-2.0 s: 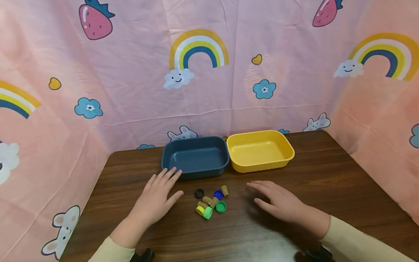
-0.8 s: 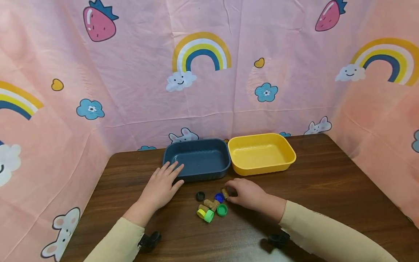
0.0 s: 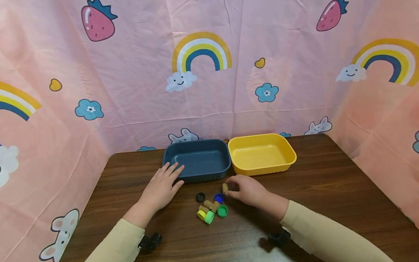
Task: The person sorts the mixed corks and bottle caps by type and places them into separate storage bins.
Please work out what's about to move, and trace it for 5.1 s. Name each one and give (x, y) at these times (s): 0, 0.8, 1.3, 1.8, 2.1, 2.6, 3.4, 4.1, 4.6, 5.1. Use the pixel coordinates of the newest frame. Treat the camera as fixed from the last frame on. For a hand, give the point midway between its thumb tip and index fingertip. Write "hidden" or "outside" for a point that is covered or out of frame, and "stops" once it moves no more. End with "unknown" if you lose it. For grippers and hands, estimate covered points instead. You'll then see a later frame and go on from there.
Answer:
brown cork: (225, 188) (221, 175) (211, 164) (201, 157) (200, 157) (196, 156) (196, 156) (188, 160) stops
right hand: (219, 189) (214, 176) (204, 165) (194, 158) (193, 157) (191, 156) (190, 157) (189, 156) (194, 155) (209, 171)

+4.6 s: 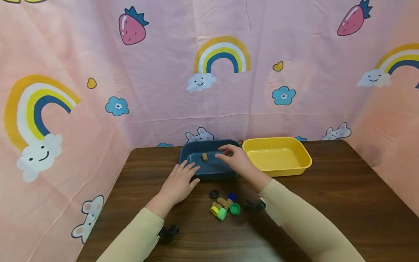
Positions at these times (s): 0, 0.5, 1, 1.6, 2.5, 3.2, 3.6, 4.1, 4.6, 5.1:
dark green bottle cap: (234, 209) (234, 209) (234, 209) (234, 209) (236, 208) (241, 200) (247, 187) (255, 170) (259, 155) (260, 152)
right hand: (210, 153) (224, 169) (230, 191) (230, 204) (229, 210) (234, 201) (240, 188) (248, 170) (253, 156) (252, 154)

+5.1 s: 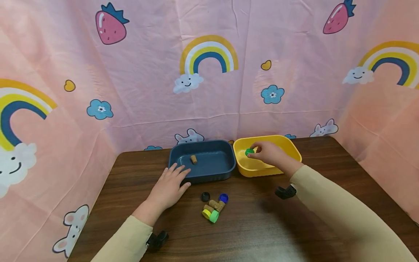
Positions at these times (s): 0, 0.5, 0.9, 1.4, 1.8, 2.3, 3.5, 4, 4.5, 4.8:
right hand: (242, 154) (244, 155) (243, 155) (244, 151) (245, 150) (243, 166) (221, 197) stops

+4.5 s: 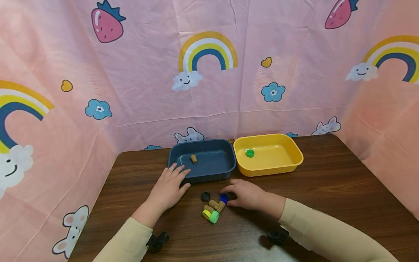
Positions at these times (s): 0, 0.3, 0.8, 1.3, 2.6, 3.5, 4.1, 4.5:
blue bottle cap: (224, 199) (225, 197) (229, 192) (236, 174) (255, 146) (264, 151) stops
right hand: (217, 199) (218, 197) (222, 191) (229, 175) (249, 147) (257, 153) (256, 152) (255, 148)

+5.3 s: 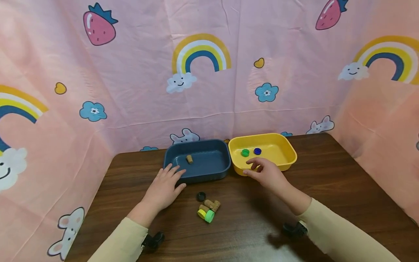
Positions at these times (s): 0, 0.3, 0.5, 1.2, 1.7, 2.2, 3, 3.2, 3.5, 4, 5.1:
brown cork: (209, 204) (209, 204) (209, 204) (209, 204) (209, 204) (209, 202) (211, 188) (211, 181) (209, 170) (204, 149) (200, 156)
right hand: (238, 168) (235, 174) (230, 180) (204, 200) (202, 204) (203, 203) (204, 188) (204, 181) (202, 170) (198, 150) (193, 158)

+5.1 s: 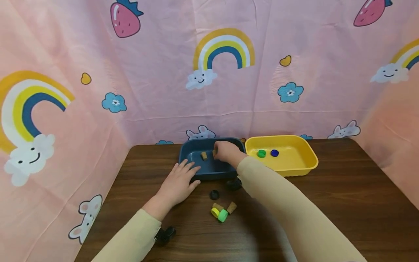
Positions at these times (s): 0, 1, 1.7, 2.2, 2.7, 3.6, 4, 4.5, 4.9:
brown cork: (231, 208) (231, 208) (231, 208) (231, 208) (231, 208) (232, 207) (232, 204) (235, 198) (235, 189)
right hand: (208, 155) (207, 157) (205, 149) (221, 174) (232, 195) (225, 209) (225, 206) (228, 200) (227, 191)

